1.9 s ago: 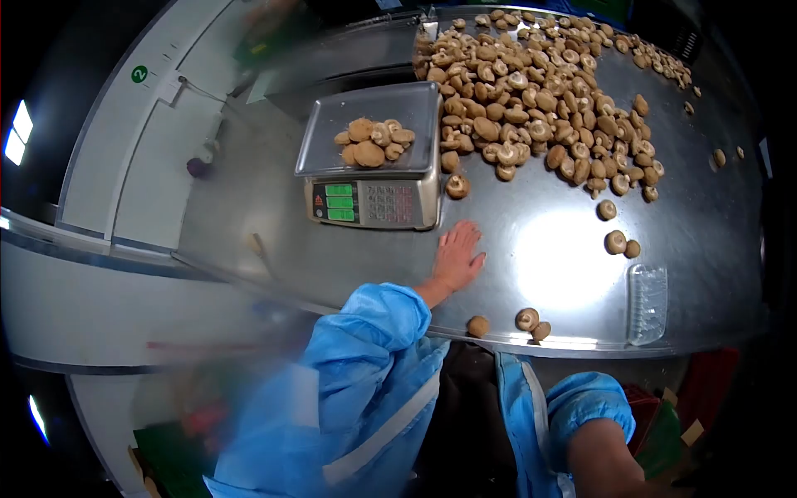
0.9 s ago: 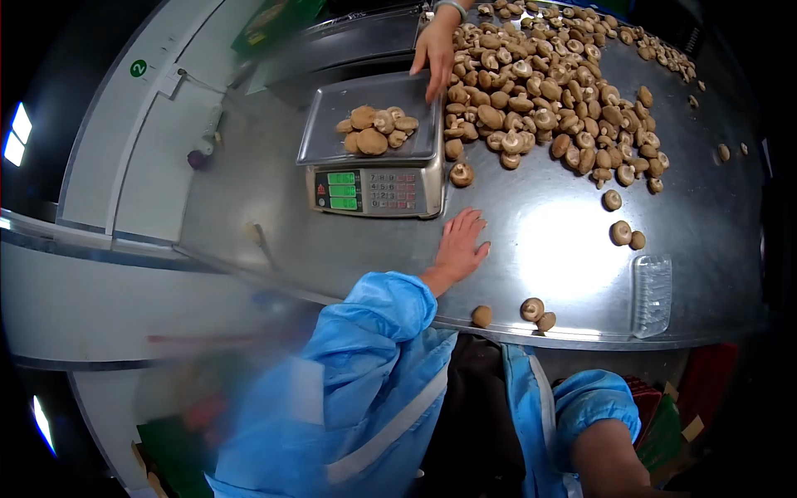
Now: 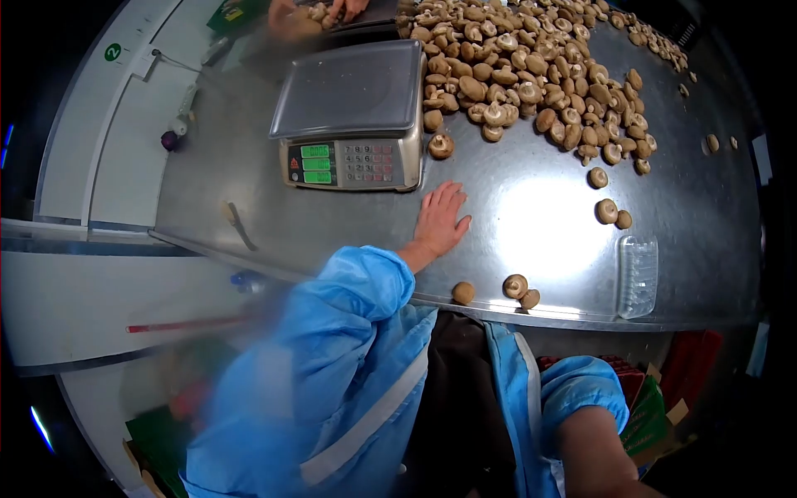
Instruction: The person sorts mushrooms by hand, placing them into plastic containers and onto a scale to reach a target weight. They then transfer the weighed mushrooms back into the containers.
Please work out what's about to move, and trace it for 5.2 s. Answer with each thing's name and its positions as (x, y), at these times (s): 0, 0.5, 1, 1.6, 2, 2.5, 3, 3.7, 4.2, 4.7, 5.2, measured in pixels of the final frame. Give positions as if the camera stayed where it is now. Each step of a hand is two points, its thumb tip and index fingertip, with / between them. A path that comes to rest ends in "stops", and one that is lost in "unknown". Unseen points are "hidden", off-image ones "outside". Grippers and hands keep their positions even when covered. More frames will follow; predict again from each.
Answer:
clear plastic tray: hidden hidden hidden hidden hidden hidden hidden (639, 138) (589, 168) (566, 161) (532, 175)
large pale mushroom: hidden hidden hidden hidden hidden hidden hidden hidden (590, 150) (569, 144) (550, 154)
left hand: (467, 221)/(466, 198) (465, 220)/(464, 198) (465, 220)/(466, 198) (464, 216)/(464, 196) (470, 218)/(470, 197) (465, 219)/(466, 198) (470, 215)/(469, 194) (552, 168)/(540, 139) (579, 139)/(571, 120) (563, 144)/(556, 117) (519, 149)/(511, 112)

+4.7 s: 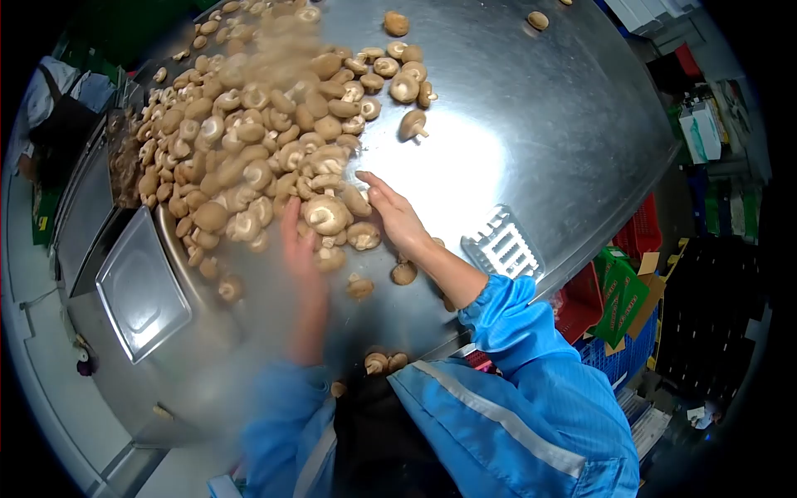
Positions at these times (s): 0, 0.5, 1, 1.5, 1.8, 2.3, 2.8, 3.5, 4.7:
clear plastic tray: (342, 218) (295, 320) (214, 356) (130, 338) (119, 323) (63, 303) stops
large pale mushroom: (325, 214) (302, 265) (233, 300) (147, 299) (141, 295) (122, 312) (130, 302) (177, 352) (309, 339)
left hand: (313, 234)/(292, 198) (264, 305)/(233, 266) (200, 335)/(198, 308) (122, 306)/(134, 296) (108, 297)/(120, 287) (112, 334)/(107, 316) (131, 305)/(121, 291) (180, 363)/(164, 350) (303, 347)/(298, 328)
right hand: (370, 187)/(359, 176) (341, 253)/(323, 242) (268, 293)/(256, 276) (171, 311)/(178, 292) (166, 332)/(174, 312) (139, 299)/(128, 274) (124, 294)/(121, 271) (177, 357)/(171, 336) (395, 338)/(407, 300)

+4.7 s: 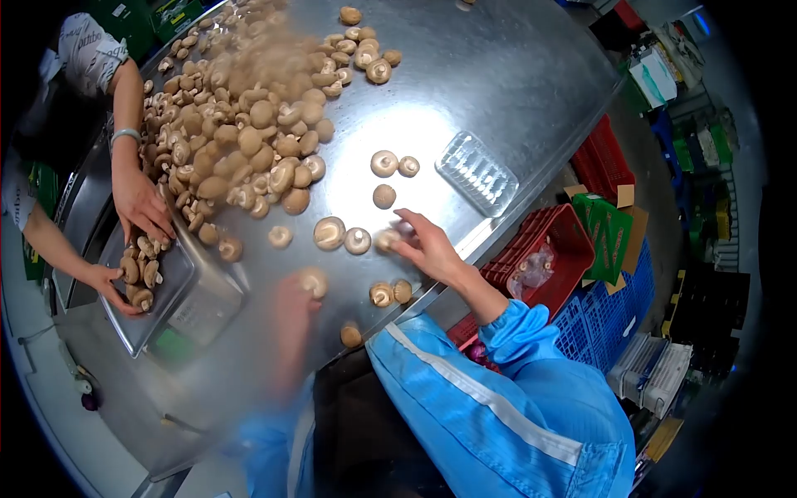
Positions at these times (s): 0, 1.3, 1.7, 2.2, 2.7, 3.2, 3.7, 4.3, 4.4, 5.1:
clear plastic tray: hidden hidden hidden hidden hidden hidden hidden (373, 286) (375, 303) (316, 246)
large pale mushroom: (311, 284) (298, 259) (298, 259) (298, 259) (298, 259) (298, 259) (298, 259) (298, 259) (298, 259) hidden
left hand: (306, 290)/(299, 274) (312, 292)/(297, 275) (311, 287)/(302, 276) (329, 283)/(325, 274) (380, 261)/(388, 237) (372, 244)/(380, 218) (315, 241)/(300, 214) (326, 282)/(312, 262) (319, 298)/(318, 288) (284, 263)/(280, 252)
right hand: (393, 247)/(397, 211) (472, 202)/(490, 155) (470, 201)/(489, 157) (471, 200)/(490, 160) (479, 197)/(495, 158) (477, 200)/(496, 156) (478, 200)/(494, 161) (402, 259)/(387, 248) (379, 278)/(363, 266) (347, 226)/(339, 212)

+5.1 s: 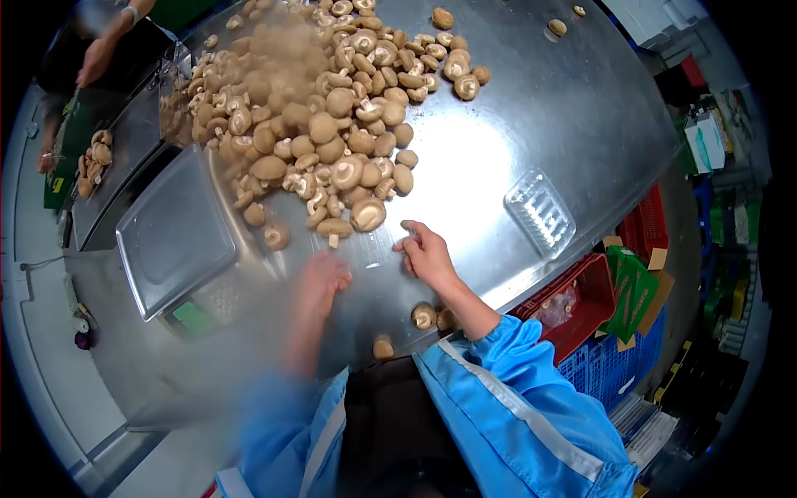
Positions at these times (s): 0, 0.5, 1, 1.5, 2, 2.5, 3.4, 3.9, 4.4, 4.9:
clear plastic tray: (367, 253) (339, 165) (333, 201) (238, 230) (185, 242) (180, 248) stops
round brown mushroom: hidden hidden (310, 225) (217, 260) (170, 269) (165, 271) (135, 297) (130, 293) (140, 296) hidden
light brown mushroom: hidden hidden (335, 190) (235, 219) (179, 236) (179, 236) (179, 236) (175, 241) (272, 320) (281, 321)
small brown mushroom: hidden hidden hidden hidden (143, 261) (120, 277) (120, 277) (120, 277) (120, 277) (135, 258)
left hand: (332, 264)/(328, 250) (305, 188)/(305, 176) (307, 230)/(302, 216) (213, 270)/(211, 249) (167, 283)/(165, 269) (135, 269)/(129, 257) (129, 300)/(125, 286) (125, 297)/(122, 280) (128, 278)/(135, 276) (151, 255)/(147, 250)
right hand: (408, 242)/(401, 225) (379, 161)/(377, 145) (383, 194)/(377, 177) (286, 226)/(286, 198) (217, 236)/(213, 207) (185, 247)/(180, 203) (175, 253)/(160, 224) (166, 268)/(152, 231) (246, 301)/(249, 316) (256, 306)/(258, 322)

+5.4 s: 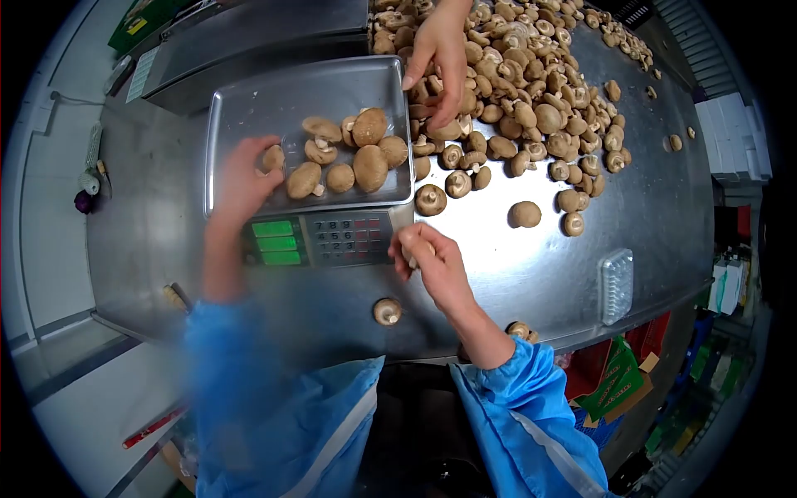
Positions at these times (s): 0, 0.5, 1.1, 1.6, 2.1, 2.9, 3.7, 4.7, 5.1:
small brown mushroom: (273, 158) (288, 151) hidden hidden hidden hidden hidden hidden hidden
white-stemmed brown mushroom: (387, 311) (387, 311) (392, 309) (463, 267) (492, 203) (477, 224) hidden (463, 236) (463, 236)
left hand: (271, 166)/(273, 136) (284, 157)/(280, 128) (396, 325)/(389, 302) (472, 284)/(473, 265) (507, 221)/(510, 199) (491, 279)/(496, 249) (489, 288)/(497, 260) (470, 305)/(470, 277) (454, 303)/(448, 291)
right hand: (401, 234)/(393, 247) (326, 167)/(325, 121) (514, 294)/(520, 277) (607, 301)/(636, 279) (608, 300)/(637, 277) (611, 299)/(637, 278) (612, 298)/(638, 279) (550, 298)/(560, 281) (525, 283)/(525, 279)

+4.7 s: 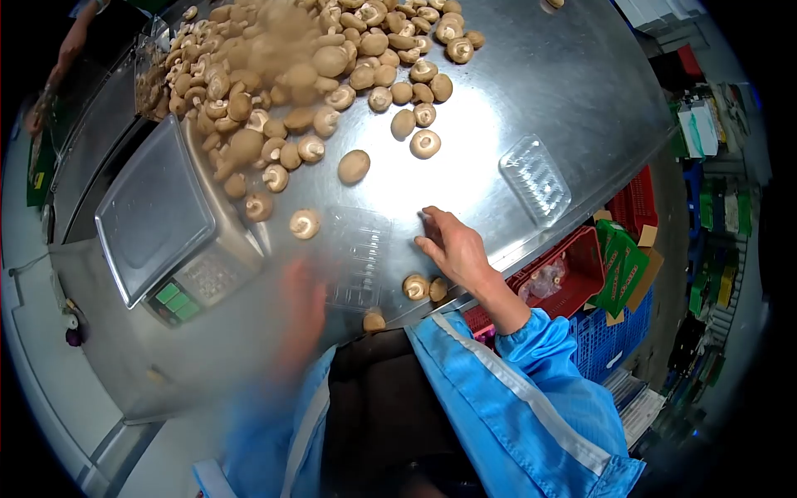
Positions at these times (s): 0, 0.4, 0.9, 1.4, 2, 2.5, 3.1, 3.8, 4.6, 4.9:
clear plastic tray: (357, 259) (359, 269) (353, 242) (358, 255) (294, 109) (308, 135) (201, 200) (153, 233) (148, 233) (143, 229)
left hand: (324, 287)/(306, 261) (313, 290)/(310, 279) (336, 282)/(336, 270) (344, 291)/(350, 282) (269, 142)/(265, 132) (283, 175)/(272, 158) (181, 249)/(178, 226) (123, 290)/(120, 280) (138, 238)/(124, 227) (128, 248)/(115, 233)
right hand: (422, 240)/(429, 214) (385, 237)/(389, 230) (404, 245)/(398, 230) (416, 241)/(403, 232) (336, 100)/(328, 97) (360, 130)/(354, 116) (245, 181)/(244, 164) (193, 217)/(194, 182) (153, 229)/(144, 193) (167, 217)/(159, 174)

